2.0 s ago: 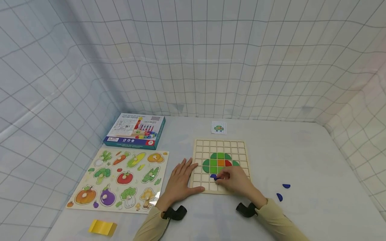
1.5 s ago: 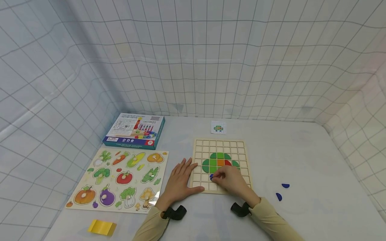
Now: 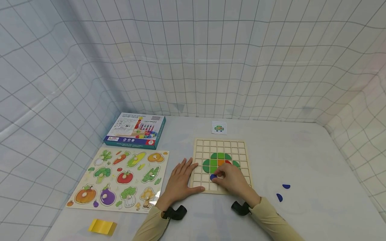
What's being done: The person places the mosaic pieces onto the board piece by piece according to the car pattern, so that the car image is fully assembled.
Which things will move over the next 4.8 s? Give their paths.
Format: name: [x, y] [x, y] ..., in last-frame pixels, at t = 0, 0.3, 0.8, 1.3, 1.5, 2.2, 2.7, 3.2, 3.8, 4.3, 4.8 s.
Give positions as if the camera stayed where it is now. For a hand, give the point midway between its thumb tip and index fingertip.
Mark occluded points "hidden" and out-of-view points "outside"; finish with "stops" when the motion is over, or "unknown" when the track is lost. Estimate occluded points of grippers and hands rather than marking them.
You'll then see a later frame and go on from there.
blue semicircle mosaic piece: [280, 197] [280, 197] [280, 197] [280, 197] [280, 197] [280, 197] [276, 195] [273, 194] [263, 186] [243, 176] [232, 176]
right hand: [207, 179] [208, 179] [210, 179] [250, 176] [266, 179] [273, 199] [270, 196] [266, 195] [256, 186] [236, 178] [225, 178]

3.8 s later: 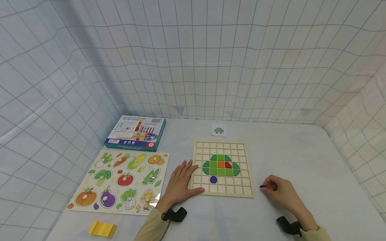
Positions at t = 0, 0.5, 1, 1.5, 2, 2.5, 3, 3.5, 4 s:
blue semicircle mosaic piece: [263, 187] [243, 177] [232, 177] stops
right hand: [256, 187] [236, 179] [225, 179] [224, 179] [223, 180] [223, 180] [243, 180] [274, 180] [275, 188]

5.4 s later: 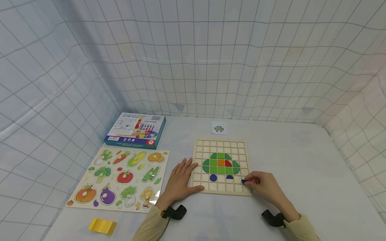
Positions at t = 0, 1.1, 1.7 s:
blue semicircle mosaic piece: [245, 181] [230, 180] [230, 180]
right hand: [239, 183] [224, 181] [224, 181]

